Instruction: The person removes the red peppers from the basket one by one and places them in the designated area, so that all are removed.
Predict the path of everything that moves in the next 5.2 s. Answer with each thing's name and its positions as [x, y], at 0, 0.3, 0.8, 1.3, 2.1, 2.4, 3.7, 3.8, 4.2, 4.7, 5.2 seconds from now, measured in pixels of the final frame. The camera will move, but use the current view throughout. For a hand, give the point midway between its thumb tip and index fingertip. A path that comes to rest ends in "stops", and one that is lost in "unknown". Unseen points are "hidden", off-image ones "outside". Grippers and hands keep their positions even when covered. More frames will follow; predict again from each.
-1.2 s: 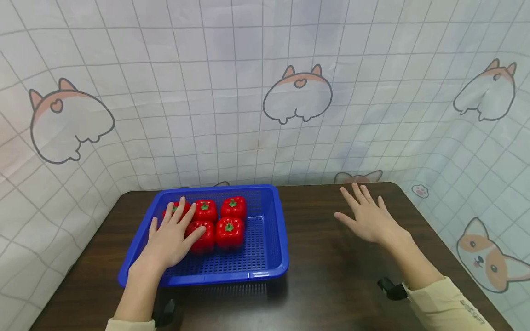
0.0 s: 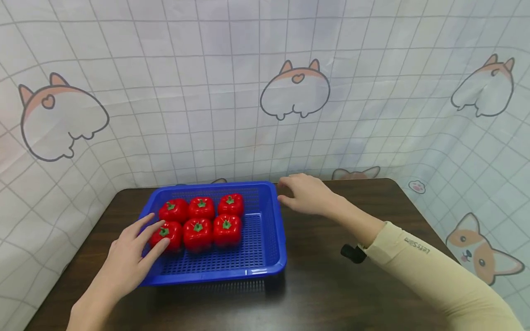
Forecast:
red bell pepper: [227, 231] [227, 231] [227, 231] [227, 231] [224, 231] [225, 232] [240, 222] [243, 220] [256, 207] [277, 196] [294, 197]
left hand: [172, 230] [163, 236] [149, 243] [147, 244] [150, 241] stops
right hand: [277, 194] [257, 197] [234, 207] [222, 220] [221, 228] [222, 228] [238, 217] [241, 215] [255, 204] [274, 192] [292, 193]

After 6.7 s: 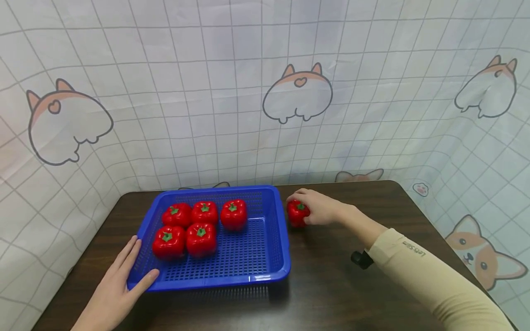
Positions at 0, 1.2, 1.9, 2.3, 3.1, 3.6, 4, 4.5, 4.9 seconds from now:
red bell pepper: [234, 215] [234, 215] [234, 215] [234, 215] [235, 216] [237, 215] [236, 209] [244, 198] [261, 190]
right hand: [294, 208] [260, 188] [232, 196] [228, 204] [229, 214] [231, 210] [230, 204] [238, 195] [256, 187]

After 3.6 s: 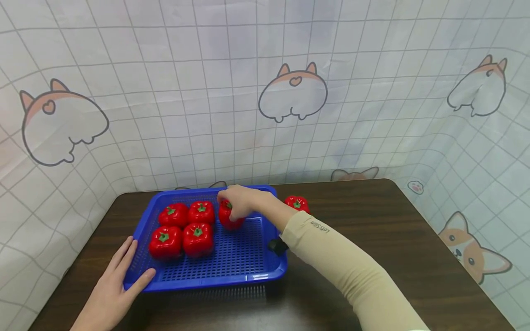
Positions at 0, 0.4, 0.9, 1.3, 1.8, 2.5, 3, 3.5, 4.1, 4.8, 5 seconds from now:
red bell pepper: [231, 214] [230, 208] [237, 198] [254, 190] [276, 185] [306, 182] [320, 190] [322, 200] [321, 207] stops
right hand: [227, 209] [225, 203] [233, 194] [251, 187] [272, 182] [302, 179] [315, 187] [319, 198] [315, 205] [313, 200] [311, 195]

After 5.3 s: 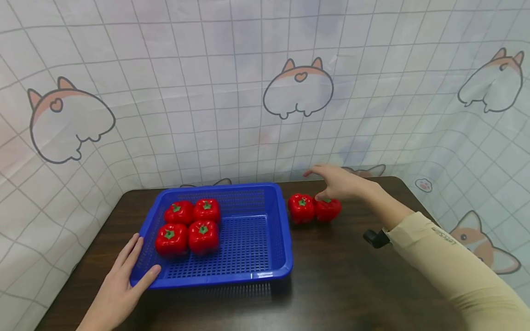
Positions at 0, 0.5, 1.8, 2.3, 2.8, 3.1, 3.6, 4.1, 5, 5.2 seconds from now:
red bell pepper: [203, 237] [203, 237] [203, 237] [202, 238] [204, 239] [208, 240] [214, 238] [223, 230] [259, 205] [268, 201]
right hand: [307, 187] [278, 190] [208, 222] [199, 232] [202, 239] [204, 241] [209, 237] [219, 228] [254, 203] [263, 199]

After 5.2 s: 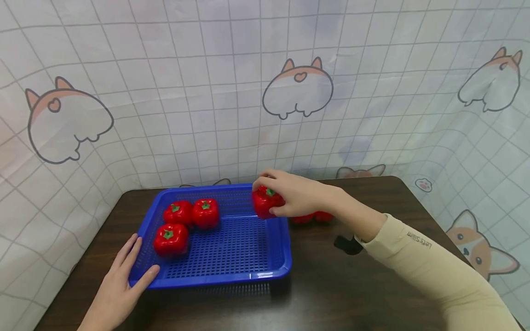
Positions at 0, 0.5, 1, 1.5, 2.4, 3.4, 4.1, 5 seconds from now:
red bell pepper: [267, 201] [295, 195] [322, 188] [350, 188] [353, 202] stops
right hand: [262, 200] [287, 193] [315, 188] [342, 186] [346, 199] [341, 200] [309, 176] [245, 175]

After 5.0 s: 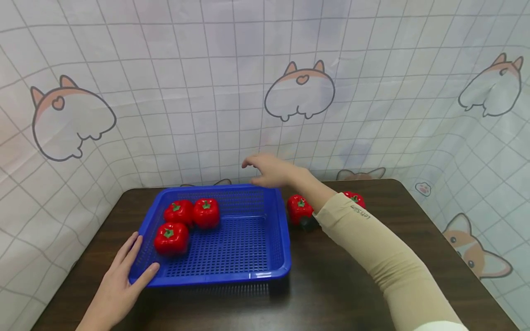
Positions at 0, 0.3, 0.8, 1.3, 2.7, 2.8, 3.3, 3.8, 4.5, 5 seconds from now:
red bell pepper: [206, 213] [206, 213] [206, 213] [206, 215] [217, 217] [218, 216] [222, 210] [236, 202] [262, 197] [286, 199]
right hand: [246, 175] [228, 184] [209, 198] [199, 208] [212, 217] [213, 216] [218, 209] [231, 201] [256, 197] [279, 199]

